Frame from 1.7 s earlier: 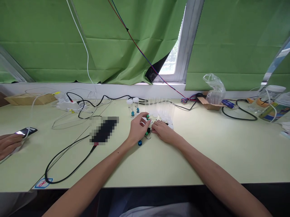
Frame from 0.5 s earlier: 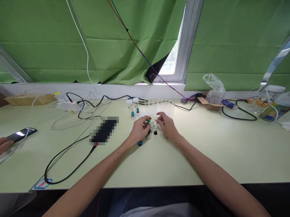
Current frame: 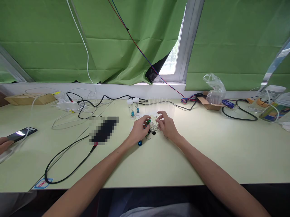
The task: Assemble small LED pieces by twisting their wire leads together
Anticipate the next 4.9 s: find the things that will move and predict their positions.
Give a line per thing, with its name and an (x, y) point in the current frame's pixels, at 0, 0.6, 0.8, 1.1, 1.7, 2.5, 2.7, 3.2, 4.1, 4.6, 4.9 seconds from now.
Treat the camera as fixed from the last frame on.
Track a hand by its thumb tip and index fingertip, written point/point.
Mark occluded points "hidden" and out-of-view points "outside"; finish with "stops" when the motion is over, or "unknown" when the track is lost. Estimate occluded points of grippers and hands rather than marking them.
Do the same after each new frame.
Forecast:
left hand: (149, 124)/(152, 119) (148, 124)/(152, 120) (147, 124)/(153, 122) (147, 124)/(154, 123) (150, 127)/(157, 126) (152, 122)/(152, 120) (151, 119)/(149, 117) (151, 118)/(148, 116) (153, 121)/(150, 118) (153, 121)/(150, 119) (157, 124)/(154, 121)
right hand: (158, 120)/(156, 114) (157, 121)/(154, 117) (156, 121)/(154, 118) (156, 121)/(154, 118) (158, 119)/(156, 117) (163, 113)/(161, 110) (162, 115)/(160, 117) (154, 133)/(152, 133) (152, 132)/(151, 132) (155, 124)/(154, 126) (157, 120)/(156, 122)

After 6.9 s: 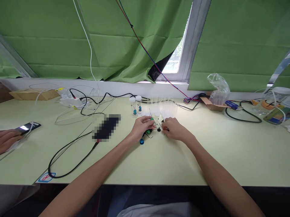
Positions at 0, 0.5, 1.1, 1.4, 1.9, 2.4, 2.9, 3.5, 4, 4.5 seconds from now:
green LED piece with wire leads: (152, 119) (153, 120) (154, 120) (154, 120) (156, 121) (159, 123) stops
left hand: (155, 120)/(153, 118) (156, 121)/(154, 119) (158, 122)/(155, 120) (158, 122)/(155, 120) (160, 124)/(158, 122) (162, 125)/(162, 124) stops
right hand: (164, 131)/(166, 133) (164, 130)/(164, 133) (166, 131)/(164, 132) (166, 131)/(164, 132) (161, 119)/(161, 123) (162, 118)/(162, 122) (161, 119)/(160, 123) stops

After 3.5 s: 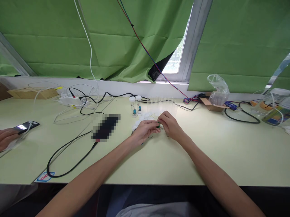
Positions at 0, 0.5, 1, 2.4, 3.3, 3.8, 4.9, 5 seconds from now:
green LED piece with wire leads: (159, 124) (160, 125) (159, 124) (159, 123) (159, 121) (159, 121) (155, 118) (155, 118)
left hand: (160, 124)/(161, 124) (161, 124)/(161, 125) (161, 124)/(162, 125) (163, 124)/(161, 123) (162, 124)/(162, 123) (162, 123)/(161, 122) (157, 119)/(156, 118) (156, 119)/(156, 118)
right hand: (161, 120)/(159, 123) (160, 120)/(159, 123) (161, 120)/(159, 123) (160, 119)/(161, 123) (160, 119)/(162, 122) (161, 118)/(162, 122) (152, 137)/(151, 138) (153, 136)/(151, 137)

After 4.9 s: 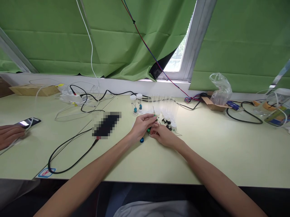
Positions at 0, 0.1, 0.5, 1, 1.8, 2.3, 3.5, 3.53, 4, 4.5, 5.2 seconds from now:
left hand: (157, 117)/(156, 117) (157, 117)/(156, 117) (158, 118)/(156, 117) (157, 118)/(156, 117) (157, 117)/(156, 117) (158, 118)/(156, 117) (160, 120)/(157, 118) stops
right hand: (152, 135)/(151, 136) (153, 134)/(152, 136) (153, 133)/(153, 135) (154, 134)/(153, 134) (156, 127)/(155, 130) (165, 115)/(162, 115) (169, 109)/(167, 111) (169, 109)/(167, 111) (166, 111)/(164, 114) stops

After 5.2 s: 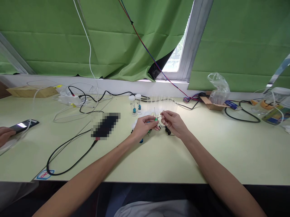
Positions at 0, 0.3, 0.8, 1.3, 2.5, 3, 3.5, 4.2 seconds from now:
right hand: (164, 112)/(162, 115) (164, 112)/(162, 115) (163, 112)/(161, 116) (164, 111)/(162, 117) (162, 111)/(162, 118) (163, 112)/(158, 117) (162, 114)/(156, 116) (159, 117)/(156, 116)

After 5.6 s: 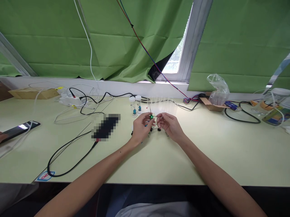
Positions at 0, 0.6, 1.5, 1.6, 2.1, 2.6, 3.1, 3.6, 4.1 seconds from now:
right hand: (163, 114)/(159, 117) (161, 116)/(155, 115) (157, 118)/(155, 116) (158, 118)/(155, 117) (160, 115)/(156, 118) (161, 114)/(157, 116) (159, 117)/(154, 115) (156, 120)/(155, 118) (160, 115)/(157, 119)

